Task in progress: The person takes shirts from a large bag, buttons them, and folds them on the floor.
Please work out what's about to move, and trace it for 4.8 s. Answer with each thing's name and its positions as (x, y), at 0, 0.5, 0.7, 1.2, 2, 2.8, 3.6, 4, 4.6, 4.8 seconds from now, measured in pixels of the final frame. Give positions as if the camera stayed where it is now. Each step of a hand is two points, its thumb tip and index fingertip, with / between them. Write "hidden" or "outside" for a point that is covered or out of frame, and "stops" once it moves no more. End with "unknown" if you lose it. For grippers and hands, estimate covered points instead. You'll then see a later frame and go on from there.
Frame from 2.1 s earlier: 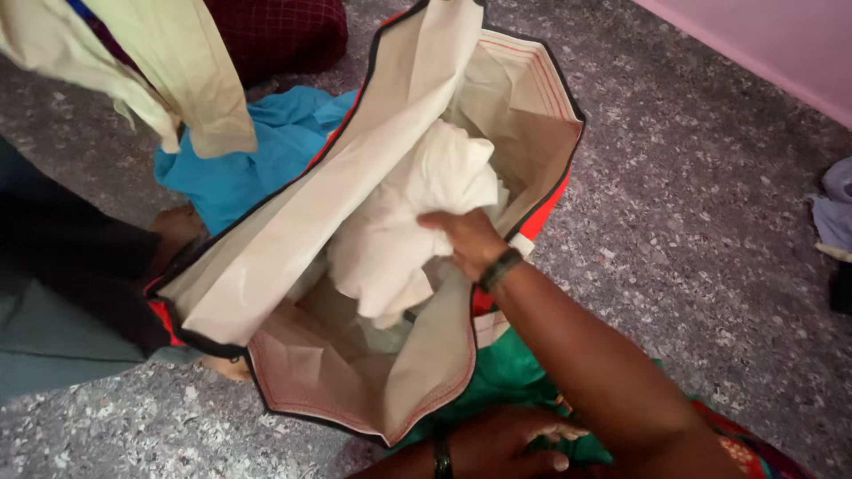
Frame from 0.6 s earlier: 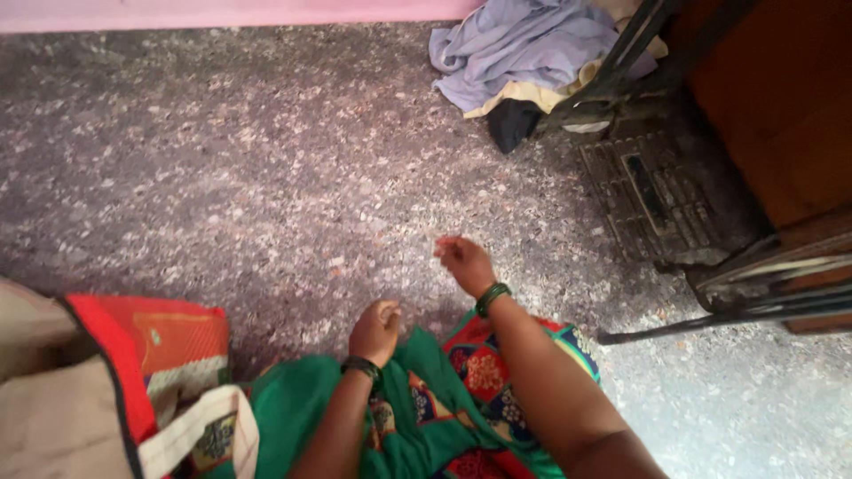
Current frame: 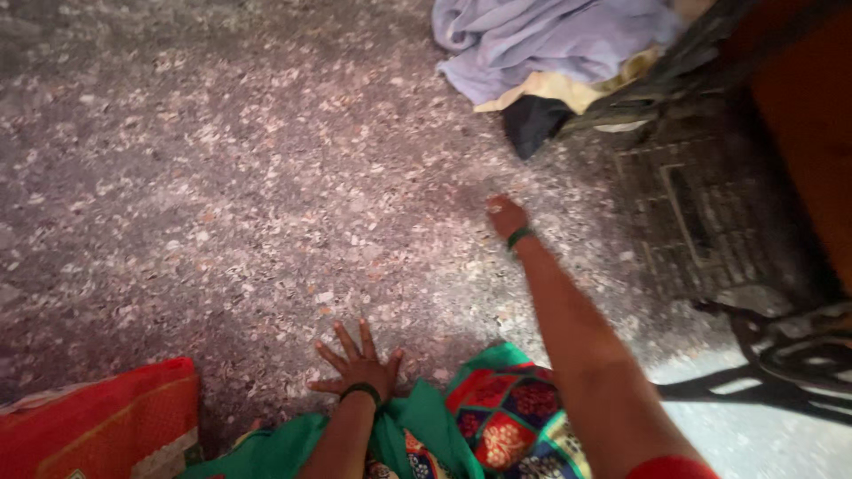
lavender checked shirt: (546, 40) (546, 40) (546, 41) (292, 351) (314, 367) (329, 326) (310, 342) (321, 365) (315, 377) (311, 384)
left hand: (403, 351)/(361, 319) (395, 359)/(356, 327) (395, 359)/(356, 326) (384, 367)/(355, 346) (342, 378)/(321, 357) (313, 334)/(289, 319) (295, 331)/(279, 297) (322, 328)/(319, 304) (257, 311)/(265, 292) (252, 309)/(256, 299)
right hand: (481, 204)/(483, 195) (582, 100)/(605, 70) (528, 94)/(551, 62) (453, 333)/(439, 329) (410, 344)/(401, 304) (515, 240)/(536, 210) (393, 346)/(384, 328) (431, 281)/(430, 261) (371, 376)/(330, 341) (407, 337)/(385, 313)

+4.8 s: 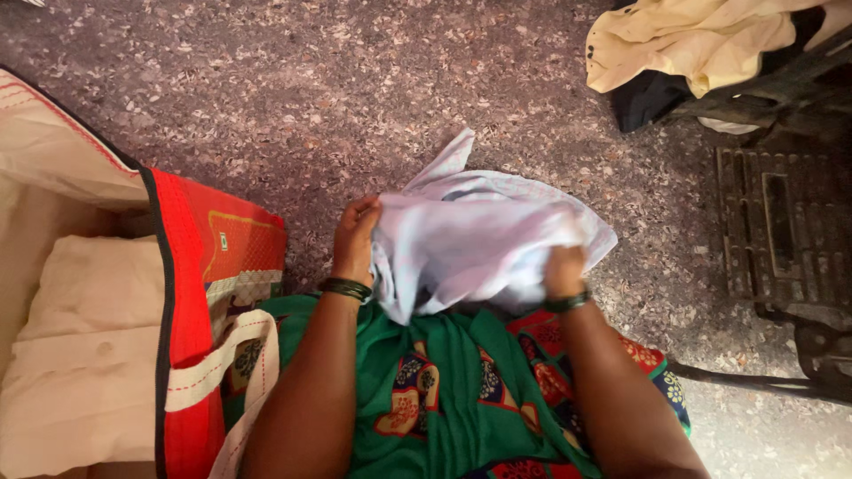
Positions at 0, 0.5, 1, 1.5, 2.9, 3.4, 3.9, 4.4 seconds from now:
lavender checked shirt: (479, 242) (464, 203) (457, 211) (460, 214) (473, 259) (480, 256) stops
left hand: (373, 208)/(375, 202) (292, 196)/(287, 172) (427, 280)/(397, 253) (412, 233)/(399, 225) (419, 239)/(401, 204) (452, 265)/(447, 217) (444, 277)/(440, 264) (435, 275)/(438, 267)
right hand: (502, 269)/(493, 240) (621, 194)/(617, 178) (472, 268)/(477, 234) (543, 249)/(527, 240) (482, 255)/(495, 251) (519, 218)/(517, 218) (488, 258)/(499, 255) (490, 262)/(493, 250)

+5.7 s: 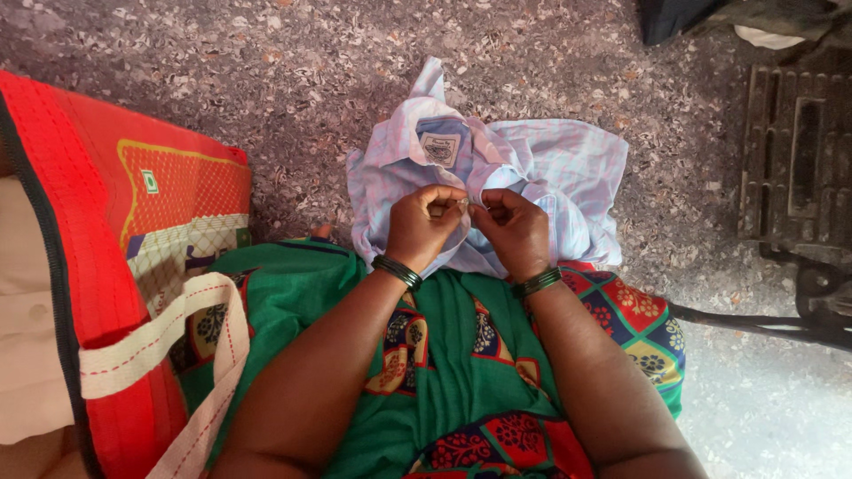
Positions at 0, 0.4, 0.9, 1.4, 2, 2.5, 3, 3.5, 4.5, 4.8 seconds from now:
lavender checked shirt: (482, 180) (479, 178) (476, 175) (479, 174) (478, 173) (476, 177) (481, 178) (480, 190) (488, 193) (491, 194)
left hand: (461, 208)/(463, 196) (459, 204)/(461, 196) (454, 201)/(453, 195) (453, 201)/(453, 200) (454, 196)/(445, 175) (443, 250)/(416, 225) (442, 212)/(432, 192) (441, 248)/(447, 230) (442, 260)/(443, 249) (442, 260)/(443, 250)
right hand: (472, 211)/(480, 199) (469, 211)/(475, 199) (473, 202)/(467, 201) (460, 211)/(465, 201) (478, 194)/(474, 194) (494, 211)/(494, 201) (499, 198)/(494, 194) (488, 242)/(473, 230) (454, 267)/(458, 250) (455, 269)/(457, 250)

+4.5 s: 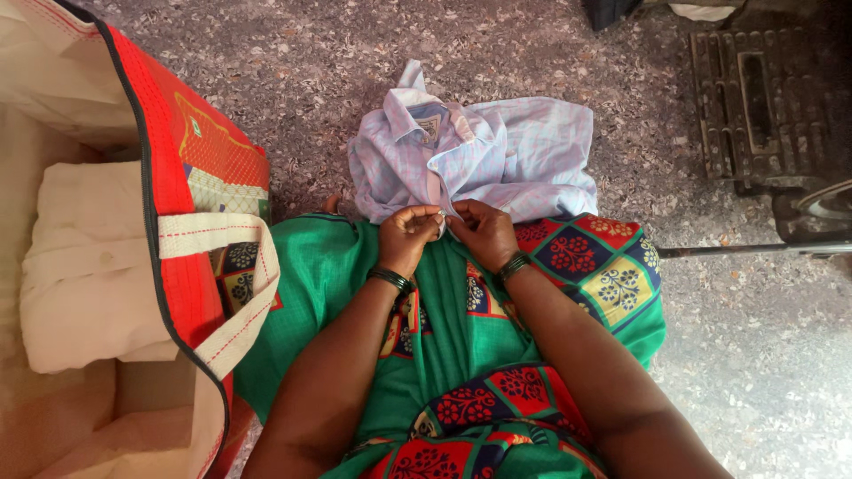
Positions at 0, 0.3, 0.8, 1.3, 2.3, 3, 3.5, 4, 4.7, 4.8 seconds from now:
lavender checked shirt: (466, 157) (469, 157) (471, 156) (470, 157) (473, 153) (474, 166) (508, 139) (470, 144) (455, 157) (456, 154)
left hand: (438, 218)/(438, 211) (438, 218)/(438, 213) (437, 219)/(436, 213) (428, 218)/(427, 212) (436, 245)/(424, 228) (387, 171)/(383, 161) (371, 95)/(377, 70) (406, 209)/(415, 202) (427, 257)/(427, 250) (428, 253)/(428, 249)
right hand: (449, 221)/(451, 209) (450, 223)/(450, 209) (451, 222)/(448, 216) (439, 227)/(443, 221) (466, 221)/(471, 210) (493, 186)/(495, 176) (668, 26)/(671, 18) (500, 182)/(510, 169) (470, 229)/(474, 220) (473, 222)/(473, 217)

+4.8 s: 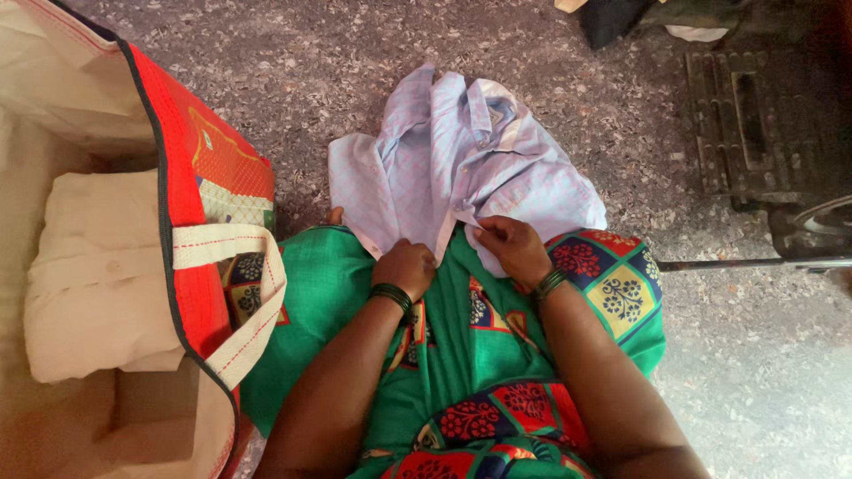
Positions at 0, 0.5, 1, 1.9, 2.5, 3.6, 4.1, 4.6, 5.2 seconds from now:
left hand: (431, 265)/(431, 261) (440, 240)/(432, 239) (439, 246)/(432, 245) (438, 245)/(431, 246) (439, 248)/(441, 245) (441, 241)/(440, 231) (405, 246)/(400, 241) (422, 226)/(414, 220) (443, 241)/(445, 231)
right hand: (476, 234)/(475, 229) (457, 244)/(451, 218) (454, 258)/(455, 242) (456, 256)/(450, 236) (448, 253)/(450, 244) (457, 259)/(464, 237) (472, 253)/(487, 241) (489, 228)/(488, 213) (455, 242)/(461, 240)

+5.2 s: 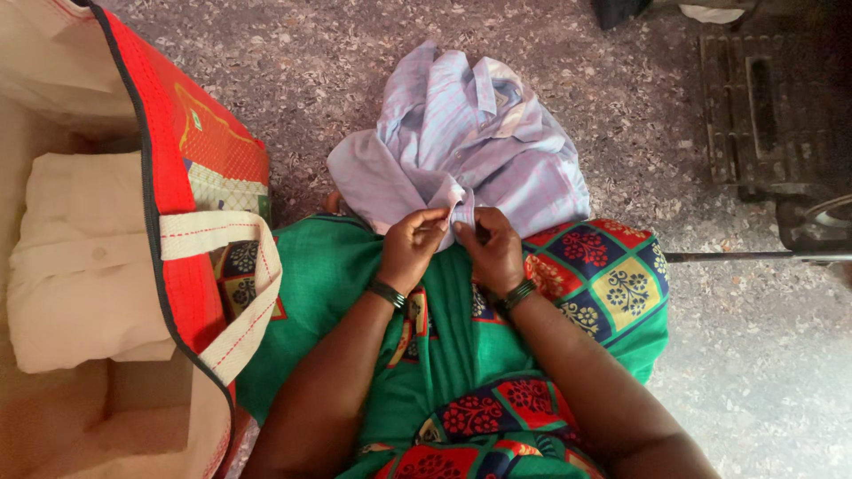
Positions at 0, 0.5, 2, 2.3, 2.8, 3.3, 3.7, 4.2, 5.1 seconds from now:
left hand: (445, 226)/(447, 215) (449, 230)/(446, 220) (446, 229)/(445, 223) (442, 231)/(443, 226) (440, 225)/(435, 221) (438, 222)/(429, 216) (432, 214)/(422, 198) (432, 217)/(429, 205) (386, 189)/(376, 180)
right hand: (457, 226)/(463, 224) (459, 227)/(467, 225) (460, 234)/(457, 224) (452, 235)/(455, 225) (446, 235)/(450, 222) (449, 230)/(449, 224) (444, 237)/(458, 213) (481, 204)/(486, 193) (486, 183)/(487, 192)

